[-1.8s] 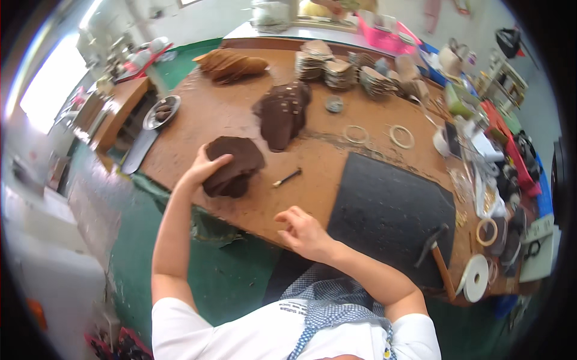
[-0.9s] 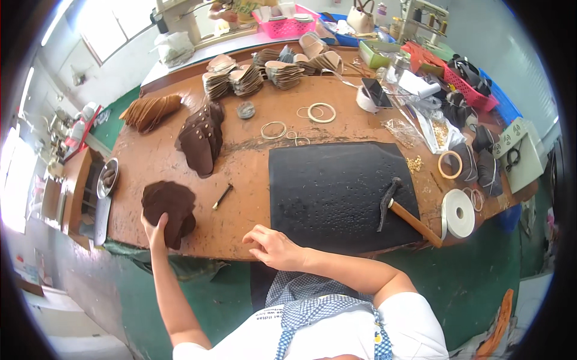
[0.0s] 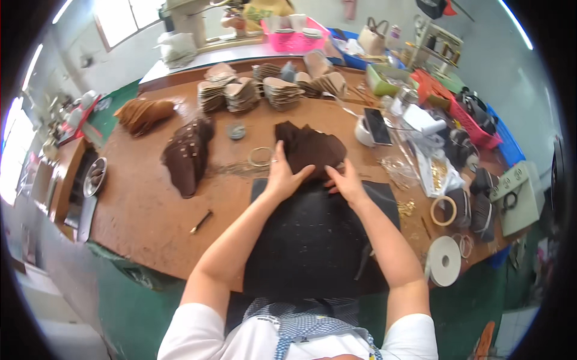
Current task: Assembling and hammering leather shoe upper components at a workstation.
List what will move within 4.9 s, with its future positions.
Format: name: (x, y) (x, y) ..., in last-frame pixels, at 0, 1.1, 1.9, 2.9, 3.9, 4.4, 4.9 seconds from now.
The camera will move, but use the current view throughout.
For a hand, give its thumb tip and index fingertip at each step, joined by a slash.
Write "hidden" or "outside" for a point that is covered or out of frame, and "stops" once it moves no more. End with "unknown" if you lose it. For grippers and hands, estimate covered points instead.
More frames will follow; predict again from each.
hammer with wooden handle: (366, 258) (404, 253) (396, 251) stops
brown leather piece with grey back: hidden (297, 189) (307, 194) (305, 194) (300, 264) (311, 280) (313, 287)
small gold stud: hidden hidden hidden hidden (404, 190) (305, 267) (309, 272)
left hand: (312, 170)/(277, 141) (283, 205)/(274, 193) (301, 184)/(293, 167) (310, 186)/(298, 176) (282, 255)/(283, 250) (295, 264)/(300, 262) (302, 273)/(302, 268)
right hand: (326, 168)/(332, 162) (387, 254)/(389, 244) (429, 161)/(436, 161) (410, 173)/(410, 182) (406, 193)/(405, 188) (310, 268)/(309, 263) (313, 271)/(316, 267)

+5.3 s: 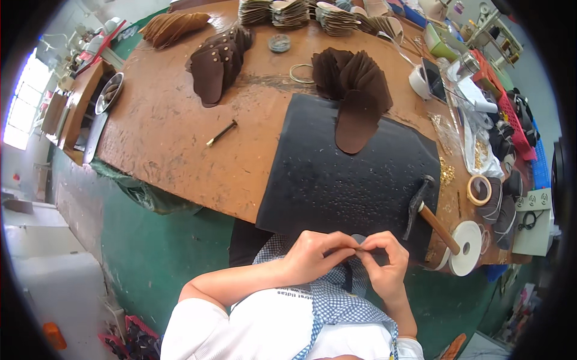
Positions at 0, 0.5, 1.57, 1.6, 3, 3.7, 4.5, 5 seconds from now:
brown leather piece with grey back: (357, 247) (336, 227) (338, 228) (338, 226) (326, 182) (322, 179) (319, 177) (325, 181)
left hand: (350, 254)/(355, 244) (328, 203)/(329, 202) (329, 208)/(326, 206) (326, 209)/(321, 206) (310, 229)/(323, 210) (309, 230)/(323, 211) (308, 224)/(321, 214) (217, 133)/(210, 129)
right hand: (359, 251)/(366, 247) (340, 208)/(345, 195) (336, 210)/(341, 186) (332, 209)/(337, 185) (454, 150)/(454, 150) (332, 208)/(331, 205) (333, 210)/(334, 202) (373, 206)/(373, 199)

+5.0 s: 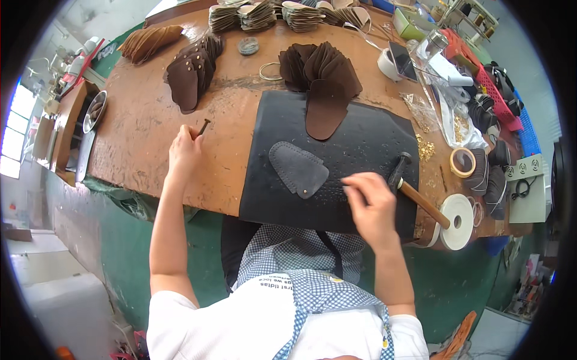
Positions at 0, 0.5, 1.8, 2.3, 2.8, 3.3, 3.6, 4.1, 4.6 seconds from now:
hammer with wooden handle: (413, 194) (413, 194) (413, 194) (417, 179) (361, 166) (390, 143) (349, 162) (393, 196) (400, 201)
small metal rivet punch: (200, 131) (271, 161) (279, 156) (287, 158) (296, 165) (293, 165) (294, 164) (282, 167) hidden
brown leather piece with grey back: (299, 169) (300, 170) (310, 190) (310, 190) (310, 190) (310, 190) (310, 190) (305, 189) (274, 173)
left hand: (198, 138)/(192, 134) (275, 164)/(280, 161) (284, 158)/(285, 157) (291, 164)/(289, 160) (297, 170)/(293, 167) (297, 168)/(293, 166) (298, 170)/(293, 165) (288, 176)/(282, 161) (247, 165)/(244, 153)
right hand: (351, 188)/(349, 181) (332, 195)/(325, 181) (387, 174)/(386, 161) (415, 191)/(416, 182) (368, 181)/(363, 163) (381, 167)/(373, 147) (345, 181)/(343, 152) (410, 196)/(412, 189) (420, 170)/(423, 168)

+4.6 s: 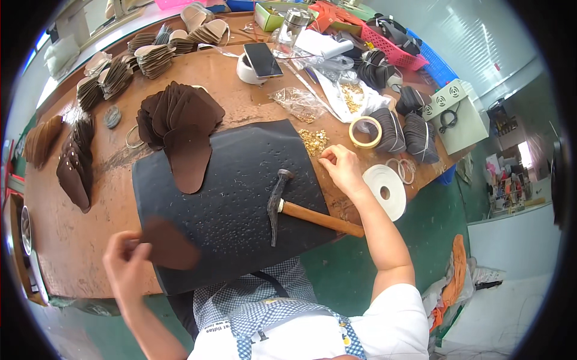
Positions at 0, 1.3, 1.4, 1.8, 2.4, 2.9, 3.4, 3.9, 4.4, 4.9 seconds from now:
small metal rivet punch: hidden (172, 247) (173, 251) (177, 254) (195, 275) (190, 299) (198, 310) (171, 268) (173, 256) (169, 256)
brown leather piece with grey back: (169, 244) (110, 254) stops
brown leather piece with grey back: (188, 158) (214, 255) (208, 254) (212, 262) (214, 272) (214, 261) (210, 261) (226, 283) (217, 263) (212, 263)
small gold stud: hidden (219, 244) (212, 242) (195, 251) hidden hidden hidden hidden (201, 249) (196, 249)
left hand: (146, 244)/(138, 234) (194, 243)/(193, 238) (189, 246)/(191, 241) (187, 249)/(193, 243) (199, 260)/(195, 255) (209, 276)/(202, 274) (210, 286)/(206, 280) (203, 263)/(200, 259) (197, 249)/(196, 247) (189, 247)/(193, 246)
right hand: (321, 160)/(324, 156) (227, 244)/(223, 238) (216, 243)/(214, 238) (203, 251)/(198, 249) (209, 258)/(206, 254) (220, 278)/(218, 279) (221, 282)/(222, 286) (207, 265)/(196, 233) (203, 248)/(193, 226) (204, 247)/(196, 230)

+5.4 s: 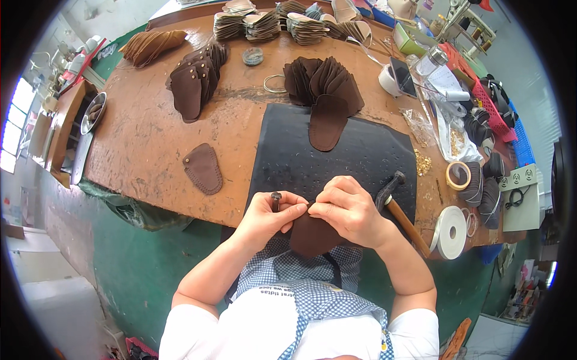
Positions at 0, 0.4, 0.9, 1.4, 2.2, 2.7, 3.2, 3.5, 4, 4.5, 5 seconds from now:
small metal rivet punch: (276, 201) (279, 202) (275, 203) (273, 201) (274, 201) (276, 204) (280, 245) (279, 240) (275, 211) (271, 209) (275, 219)
brown leather piece with grey back: (315, 231) (317, 243) (313, 218) (311, 229) (315, 222) (318, 223) (321, 207) (313, 234) (318, 235) (315, 234) (320, 235)
left hand: (303, 205)/(306, 205) (305, 210)/(307, 212) (302, 198)/(304, 197) (300, 201)/(301, 201) (302, 203)/(303, 201) (304, 207)/(304, 203) (305, 225)/(308, 222) (308, 231)/(309, 225) (307, 214)/(306, 211) (303, 214)/(301, 210) (302, 216)/(297, 206)
right hand: (318, 216)/(315, 210) (320, 219)/(312, 216) (316, 203)/(318, 199) (317, 214)/(314, 206) (320, 206)/(319, 196) (312, 209)/(315, 201) (319, 231)/(322, 232) (320, 232)/(323, 232) (315, 217)/(318, 199) (314, 213)/(315, 197) (313, 216)/(314, 199)

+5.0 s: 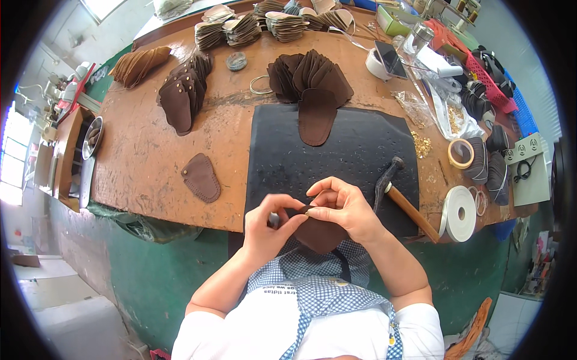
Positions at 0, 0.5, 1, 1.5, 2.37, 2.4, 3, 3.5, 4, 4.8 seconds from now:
small metal rivet punch: (273, 220) (276, 220) (275, 220) (273, 207) hidden hidden hidden hidden hidden hidden
brown leather piece with grey back: (320, 231) (317, 232) (318, 231) (315, 229) (310, 171) (306, 175) (297, 182) (301, 181) stops
left hand: (300, 214)/(295, 205) (299, 218)/(299, 211) (300, 219)/(300, 210) (299, 214)/(298, 208) (289, 195)/(301, 190) (292, 201)/(304, 195) (278, 227)/(297, 210) (280, 230)/(302, 209) (286, 234)/(306, 210) (290, 229)/(303, 213)
right hand: (310, 212)/(310, 195) (308, 213)/(306, 196) (308, 216)/(307, 191) (308, 216)/(306, 189) (421, 129)/(422, 128) (421, 128)/(422, 127) (413, 125)/(417, 125) (425, 123)/(426, 121) (320, 203)/(317, 200) (310, 205)/(310, 203)

